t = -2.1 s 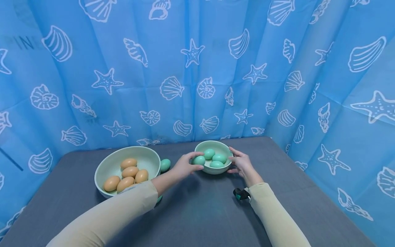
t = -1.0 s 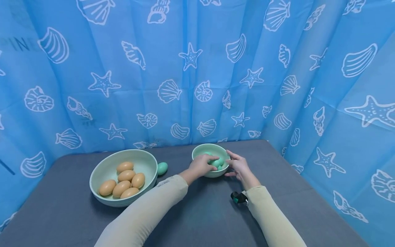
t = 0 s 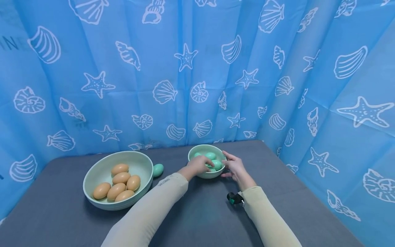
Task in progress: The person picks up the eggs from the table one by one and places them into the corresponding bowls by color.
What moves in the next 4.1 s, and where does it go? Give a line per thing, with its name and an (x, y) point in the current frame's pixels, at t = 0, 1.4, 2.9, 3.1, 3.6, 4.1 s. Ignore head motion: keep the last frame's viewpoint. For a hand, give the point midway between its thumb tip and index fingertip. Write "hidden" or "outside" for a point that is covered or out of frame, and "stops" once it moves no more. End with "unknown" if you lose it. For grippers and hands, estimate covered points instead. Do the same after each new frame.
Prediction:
green egg: (157, 170) hidden (172, 176) (173, 173) (178, 164) (188, 160)
left hand: (217, 170) (176, 168) (177, 175) (180, 172) (186, 163) (194, 158)

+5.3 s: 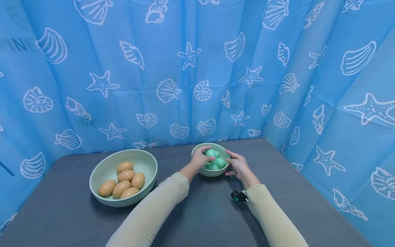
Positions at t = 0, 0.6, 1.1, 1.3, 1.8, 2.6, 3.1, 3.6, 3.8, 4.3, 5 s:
left hand: (217, 152) (217, 152) (216, 155) (218, 157) (218, 158) (211, 156) (196, 165) (188, 173) (184, 176) (172, 185) (171, 190)

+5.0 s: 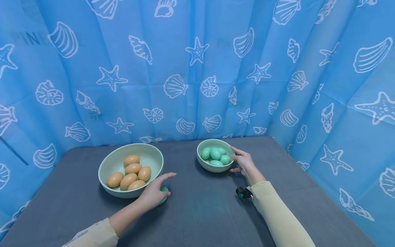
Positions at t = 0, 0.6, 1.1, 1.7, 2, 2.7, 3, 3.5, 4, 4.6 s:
green egg: (164, 194) (167, 196) (166, 195) (171, 192) (175, 188) (191, 167) (197, 161) (208, 156) (219, 156) hidden
left hand: (177, 185) (176, 196) (174, 195) (177, 190) (180, 186) (193, 165) (199, 157) (210, 152) (223, 154) unknown

